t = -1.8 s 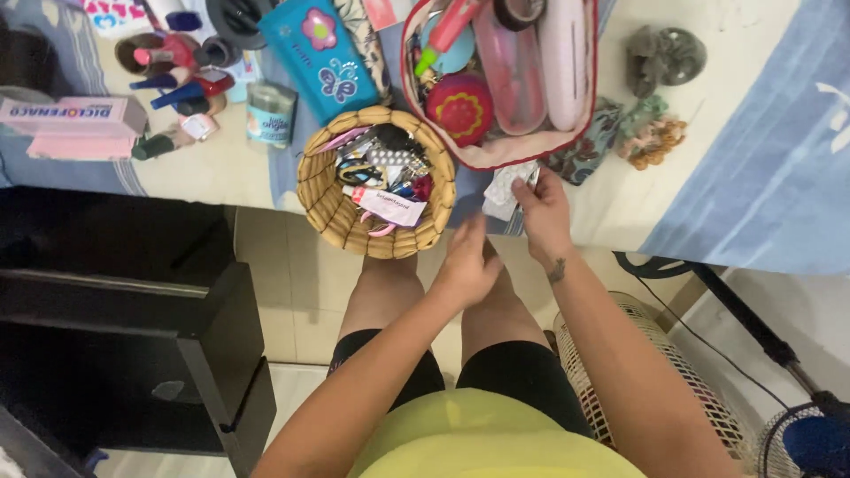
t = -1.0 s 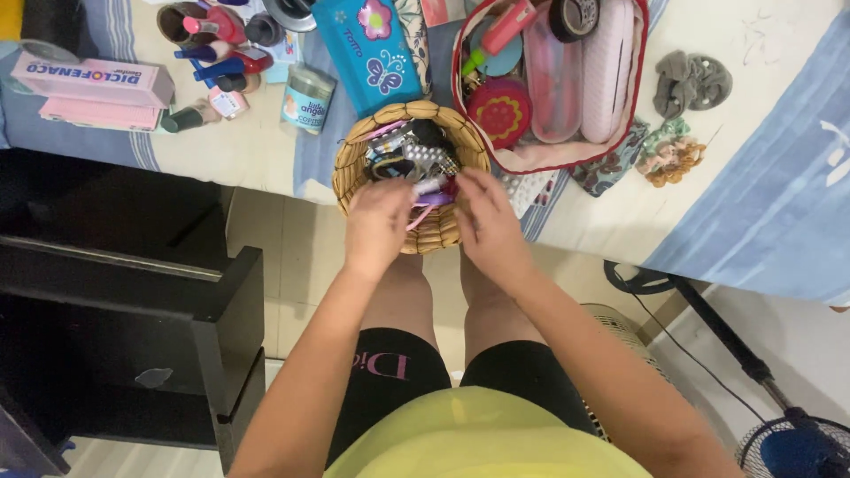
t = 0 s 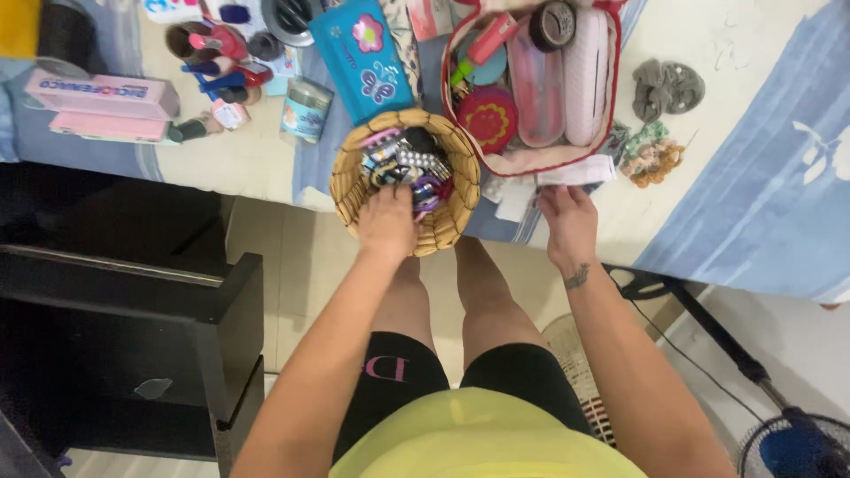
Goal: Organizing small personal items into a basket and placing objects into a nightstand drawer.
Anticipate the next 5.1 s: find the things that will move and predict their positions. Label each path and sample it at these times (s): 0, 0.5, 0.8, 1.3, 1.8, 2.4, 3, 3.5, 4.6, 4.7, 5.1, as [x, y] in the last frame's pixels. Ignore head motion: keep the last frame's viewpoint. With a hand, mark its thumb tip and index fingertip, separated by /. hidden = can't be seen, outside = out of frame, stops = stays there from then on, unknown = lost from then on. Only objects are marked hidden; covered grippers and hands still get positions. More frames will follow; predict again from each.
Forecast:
pink cuticle nipper: hidden hidden hidden [413, 216] [339, 296] outside outside outside [61, 212] [78, 204] [120, 221]
purple cuticle nipper: [426, 202] [426, 202] [426, 202] [403, 208] [384, 341] outside outside outside outside outside outside
left hand: [417, 228]/[406, 190] [409, 225]/[407, 196] [406, 213]/[403, 210] [409, 205]/[416, 193] [327, 253]/[349, 245] outside outside/[257, 472] outside/[528, 430] [213, 221]/[205, 214] [215, 212]/[205, 204] [234, 207]/[240, 164]
right hand: [564, 188]/[557, 183] [522, 226]/[519, 218] [473, 217]/[468, 211] [431, 222]/[431, 201] [459, 271]/[446, 253] [650, 395]/[594, 377] [838, 406]/[793, 381] outside/[505, 442] [170, 168]/[179, 167] [183, 160]/[190, 166] [191, 151]/[186, 179]

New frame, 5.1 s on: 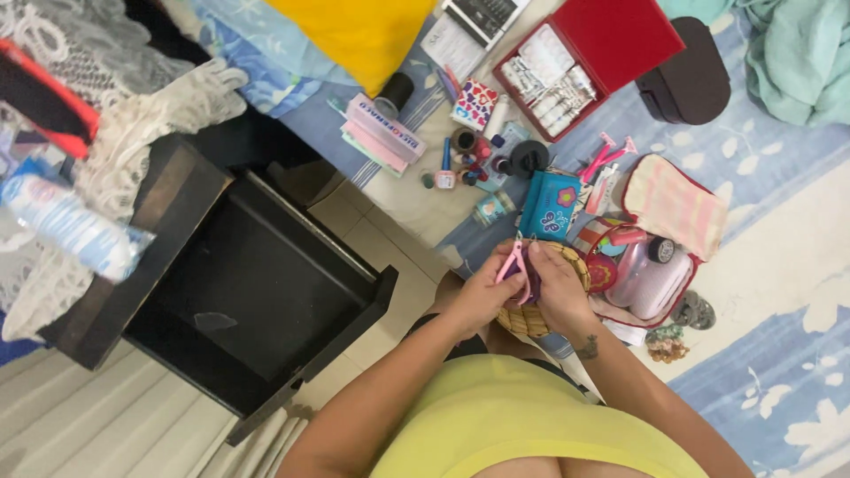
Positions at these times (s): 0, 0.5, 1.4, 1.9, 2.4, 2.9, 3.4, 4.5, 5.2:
pink cuticle nipper: [514, 266] [513, 288] [680, 343] [679, 350] [642, 340] [632, 334] [586, 312] [576, 304] [586, 312]
purple cuticle nipper: [529, 279] [579, 297] [677, 333] [659, 344] [624, 330] [615, 324] [571, 312] [561, 313] [569, 313]
rhinestone hair claw clip: [623, 300] [623, 300] [623, 300] [623, 300] [598, 250] [595, 254] [595, 221] [552, 223] [552, 223]
left hand: [522, 274]/[524, 252] [527, 305]/[529, 278] [497, 287]/[496, 279] [538, 285]/[536, 279] [558, 263]/[546, 254] [551, 264]/[547, 263] [538, 226]/[545, 212] [539, 256]/[537, 233] [536, 276]/[530, 258]
right hand: [536, 245]/[509, 250] [515, 283]/[497, 281] [683, 345]/[675, 335] [660, 343]/[668, 338] [642, 318]/[635, 321] [631, 314]/[626, 318] [575, 300]/[574, 305] [564, 297]/[566, 302] [577, 302]/[579, 305]

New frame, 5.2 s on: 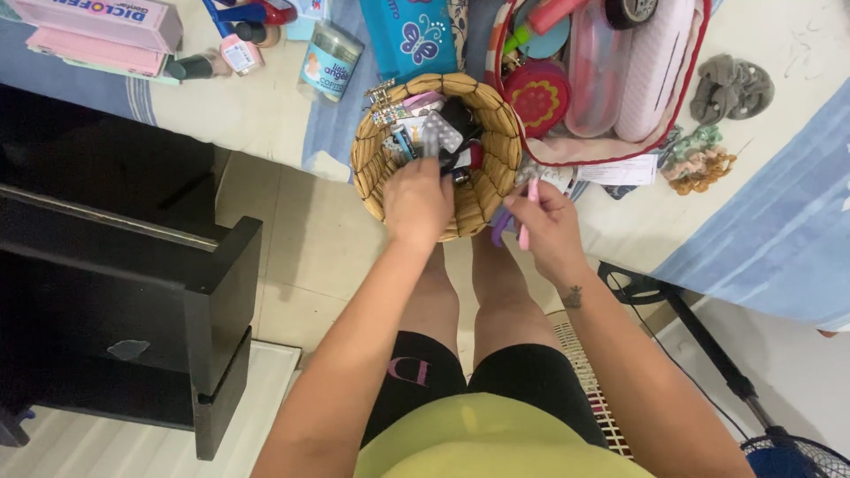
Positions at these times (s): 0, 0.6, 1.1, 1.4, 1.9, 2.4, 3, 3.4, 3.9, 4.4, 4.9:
pink cuticle nipper: [529, 212] [536, 231] [606, 210] [632, 212] [617, 221] [617, 224] [607, 217] [614, 233] [603, 230] [594, 212] [614, 212]
purple cuticle nipper: [503, 222] [510, 242] [573, 217] [593, 220] [583, 224] [590, 219] [580, 218] [589, 232] [581, 228] [576, 209] [604, 208]
black flower-shaped hair clip: [458, 114] [458, 114] [418, 156] [432, 157] [570, 117] [576, 130] stops
small silver pill blister pack: [442, 131] [442, 131] [442, 131] [442, 131] [442, 131] [442, 131] [421, 131] [464, 201] [532, 198] [536, 184] [536, 184]
left hand: [449, 179]/[433, 154] [455, 140]/[431, 108] [436, 163]/[413, 131] [418, 158]/[432, 139] [572, 133]/[574, 93] [557, 177]/[565, 134] [429, 144]/[411, 142] [457, 208]/[449, 204] [514, 209]/[508, 190] [511, 282]/[509, 256] [410, 219]/[387, 188]
right hand: [512, 202]/[517, 206] [518, 218]/[519, 215] [593, 194]/[596, 189] [620, 195]/[617, 197] [606, 204]/[604, 204] [637, 194]/[612, 199] [609, 204]/[607, 191] [620, 221]/[615, 213] [608, 224]/[600, 217] [604, 221]/[612, 205] [530, 221]/[529, 202]

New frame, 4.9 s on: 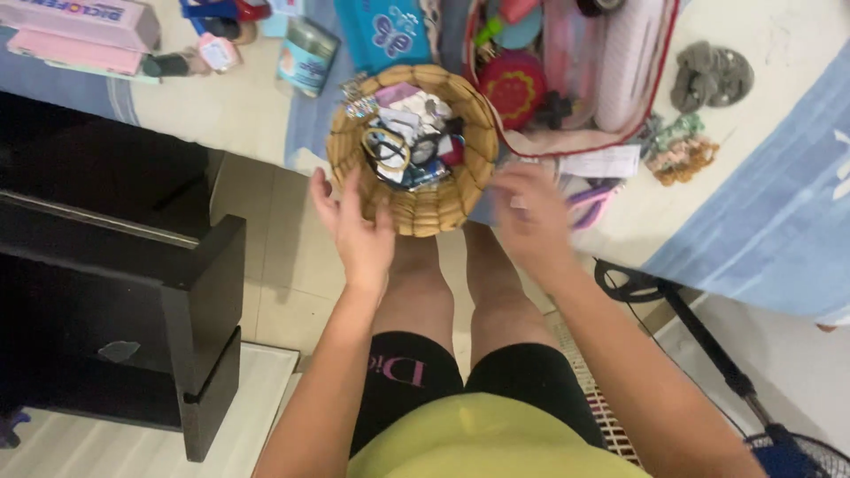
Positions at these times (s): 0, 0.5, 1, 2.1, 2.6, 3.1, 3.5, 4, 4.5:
long silver pill blister pack: [397, 123] [397, 123] [471, 138] [545, 185] [523, 174] [530, 172] stops
blue lighter: [428, 178] [428, 178] [428, 178] [428, 178] [428, 178] [428, 178] [428, 178] [412, 145] [403, 146]
left hand: [385, 203]/[360, 171] [375, 191]/[350, 149] [374, 181]/[364, 168] [388, 187]/[375, 155] [417, 166]/[412, 143] [389, 146]/[393, 107] [411, 173]/[417, 150] [415, 174]/[416, 158] [409, 175]/[411, 146]
right hand: [501, 199]/[498, 179] [397, 176]/[406, 160] [499, 162]/[505, 143] [552, 202]/[557, 193] [529, 198]/[531, 193] [512, 201]/[513, 197] [462, 207]/[464, 186] stops

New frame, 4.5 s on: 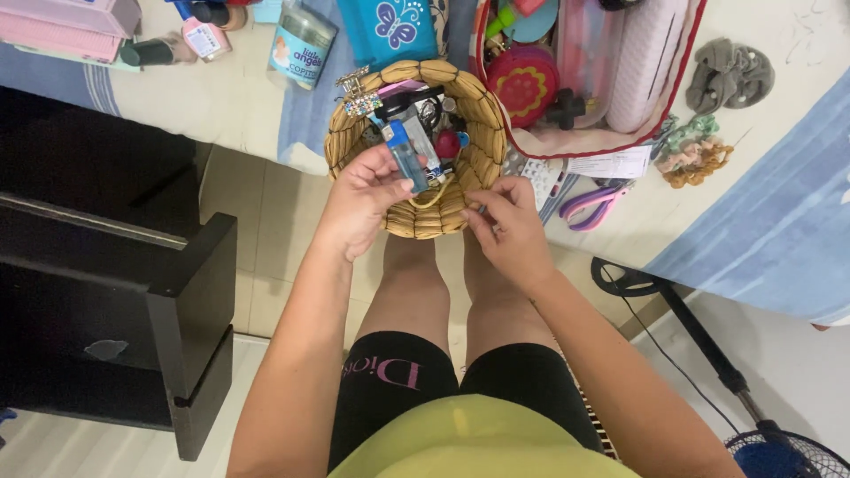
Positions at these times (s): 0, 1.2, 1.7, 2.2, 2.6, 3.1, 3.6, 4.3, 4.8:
blue lighter: [405, 155] [578, 156] [507, 202] [494, 212] [490, 211] [487, 211] [502, 198] [501, 197] outside
silver nail clipper: hidden [430, 162] [430, 162] [430, 162] [430, 162] [431, 167] [432, 172] [422, 177] [373, 161]
left hand: [411, 183]/[413, 152] [404, 176]/[409, 168] [443, 156]/[454, 135] [398, 152]/[404, 135] [391, 148]/[398, 129] [422, 177]/[423, 177] [423, 172]/[438, 163] [430, 199]/[436, 183] [390, 185]/[389, 172]
right hand: [466, 215]/[471, 196] [564, 164]/[577, 142] [495, 213]/[503, 198] [483, 219]/[490, 208] [481, 222]/[488, 211] [477, 224]/[483, 209] [497, 206]/[497, 188] [482, 213]/[483, 203] outside

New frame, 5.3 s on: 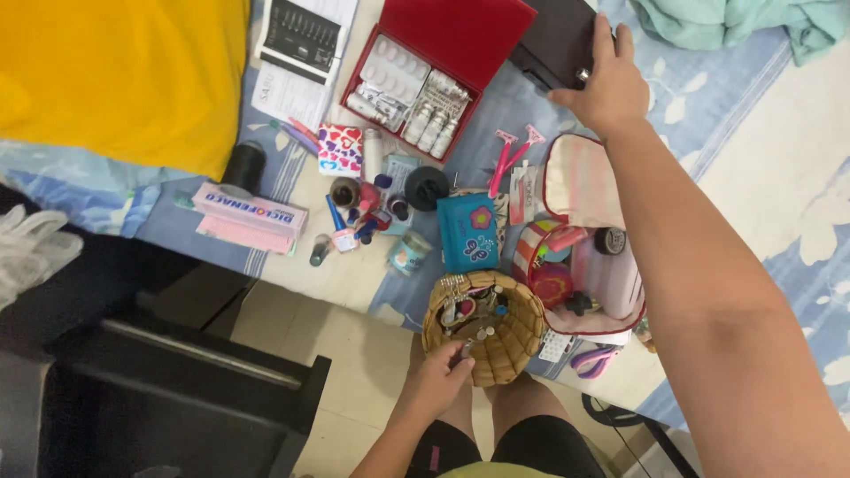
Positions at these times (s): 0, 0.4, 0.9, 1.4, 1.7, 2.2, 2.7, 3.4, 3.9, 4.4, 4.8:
blue lighter: [583, 76] [620, 101] [692, 80] [578, 312] [523, 425] outside outside outside [527, 421] [526, 417] [525, 414]
silver nail clipper: [465, 351] [450, 351] [448, 356] [445, 367] [479, 385] [546, 467] outside outside [459, 433] [433, 422] [463, 423]
black oval hard case: [555, 42] [578, 66] [591, 65] [563, 96] hidden hidden hidden hidden hidden hidden hidden
left hand: [472, 361]/[469, 347] [460, 364]/[457, 351] [457, 365]/[455, 352] [461, 376]/[458, 368] [485, 396]/[486, 384] outside/[537, 463] outside outside/[535, 461] [471, 436]/[469, 441] [452, 426]/[446, 436] [485, 425]/[485, 418]
right hand: [554, 106]/[607, 17] [592, 123]/[640, 45] [663, 71]/[682, 42] [581, 360]/[585, 336] [512, 436]/[515, 412] outside/[552, 462] outside outside [523, 423]/[516, 403] [467, 366]/[465, 360] [500, 415]/[501, 397]

